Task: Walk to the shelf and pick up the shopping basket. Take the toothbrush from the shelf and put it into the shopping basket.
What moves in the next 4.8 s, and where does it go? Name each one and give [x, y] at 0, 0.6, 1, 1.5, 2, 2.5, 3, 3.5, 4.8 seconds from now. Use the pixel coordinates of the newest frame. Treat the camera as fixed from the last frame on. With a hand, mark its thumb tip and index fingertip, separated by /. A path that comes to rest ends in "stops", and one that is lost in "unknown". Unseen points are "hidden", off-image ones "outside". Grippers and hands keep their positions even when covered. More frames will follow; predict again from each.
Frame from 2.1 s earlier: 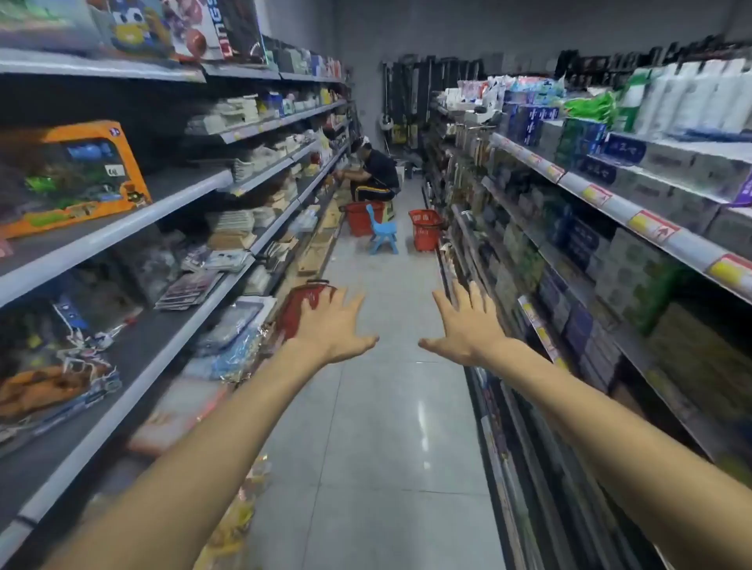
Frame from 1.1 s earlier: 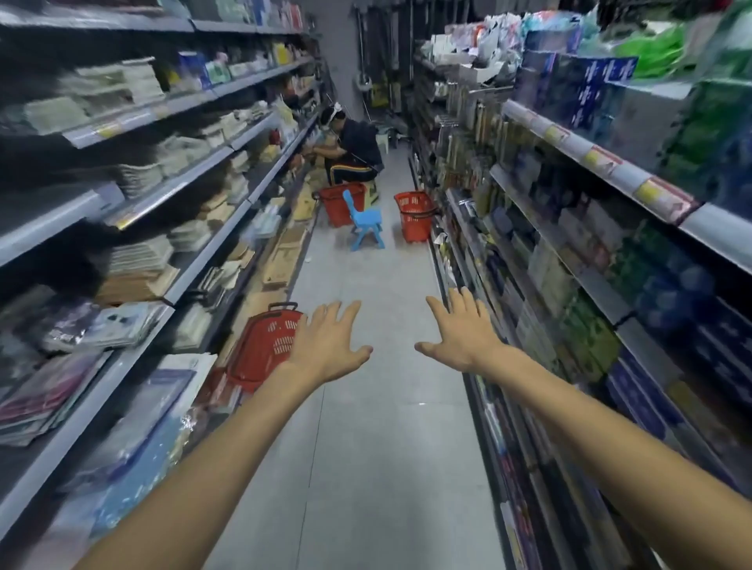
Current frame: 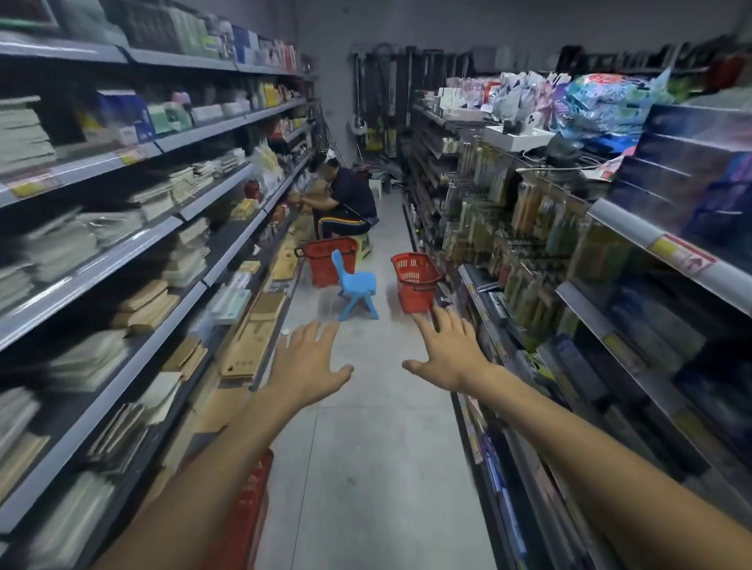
left hand: [353, 365]/[333, 320] [387, 277]/[376, 255] [376, 266]/[367, 249] [363, 229]/[358, 217] [378, 206]/[375, 199] [384, 200]/[386, 193] [401, 198]/[408, 194] [415, 190]/[424, 186] [416, 259]/[426, 259]
right hand: [403, 359]/[417, 309] [419, 276]/[429, 251] [402, 262]/[410, 246] [385, 231]/[394, 221] [394, 212]/[403, 204] [395, 206]/[406, 201] [409, 203]/[422, 199] [420, 197]/[433, 196] [418, 266]/[429, 266]

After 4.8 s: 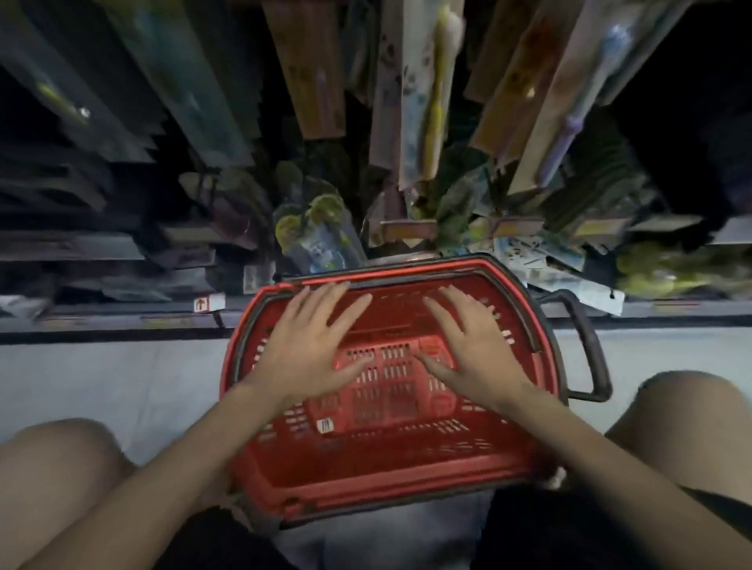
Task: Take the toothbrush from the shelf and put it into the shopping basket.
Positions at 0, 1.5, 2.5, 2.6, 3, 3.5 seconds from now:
left hand: [368, 359]/[363, 300] [340, 380]/[333, 318] [323, 349]/[315, 306] [331, 350]/[319, 307] [370, 345]/[358, 292] [547, 239]/[538, 152]
right hand: [418, 352]/[429, 297] [459, 358]/[456, 298] [499, 338]/[488, 303] [497, 339]/[487, 307] [484, 351]/[483, 307] [572, 194]/[620, 124]

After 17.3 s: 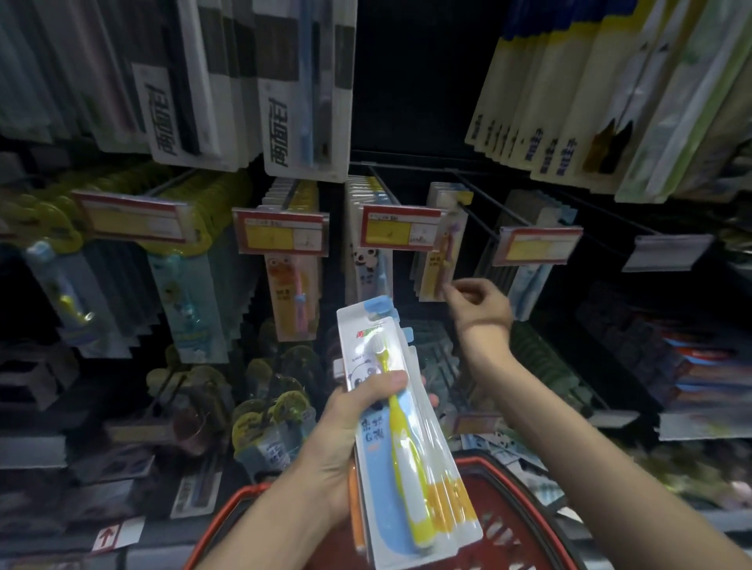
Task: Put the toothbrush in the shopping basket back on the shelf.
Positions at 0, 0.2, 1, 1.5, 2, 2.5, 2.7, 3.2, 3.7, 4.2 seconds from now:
stack of panda toothbrush packs: [397, 435] [396, 416] [371, 419] [291, 447] [262, 486] [276, 516] [257, 547] outside outside [262, 555]
orange pack with pink toothbrush: [441, 249] [441, 249] [447, 290] outside outside outside stops
panda pack with yellow toothbrush: hidden hidden hidden hidden outside outside outside outside outside [493, 523]
left hand: [417, 395]/[430, 389] [437, 393]/[409, 403] [405, 405]/[400, 395] [300, 415]/[315, 404] [279, 442]/[287, 432] [300, 482]/[311, 465] [287, 515]/[301, 496] [287, 551]/[291, 539] [282, 547]/[290, 543] [296, 523]/[304, 512]
right hand: [445, 286]/[451, 291] [432, 247]/[468, 247] [425, 289]/[457, 286] outside/[383, 566] outside outside outside outside outside [470, 540]/[456, 517]

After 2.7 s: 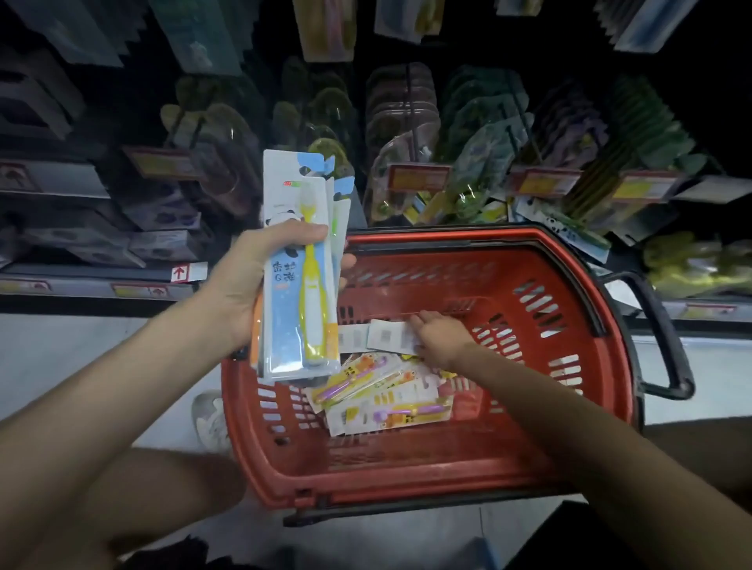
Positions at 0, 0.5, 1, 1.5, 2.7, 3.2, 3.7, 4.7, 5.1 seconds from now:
stack of panda toothbrush packs: [301, 266] [298, 306] [292, 305] [304, 265] [416, 234] [392, 144] [393, 119] [404, 80] [414, 70]
panda pack with yellow toothbrush: [356, 338] [345, 331] [334, 340] hidden hidden outside outside outside outside
panda pack with yellow toothbrush: [409, 341] [403, 353] [402, 340] [566, 250] [538, 160] [610, 75] [603, 64] outside outside
left hand: [327, 237]/[341, 231] [330, 273]/[334, 274] [325, 266]/[334, 274] [337, 237]/[345, 237] [466, 146]/[473, 198] [456, 132]/[458, 129] [457, 77]/[449, 95] [475, 20]/[440, 56] [484, 32]/[450, 57]
right hand: [421, 346]/[414, 322] [396, 361]/[395, 336] [410, 341]/[404, 331] [535, 260]/[516, 249] [529, 152]/[520, 156] [667, 39]/[612, 46] [604, 98]/[595, 38] outside outside

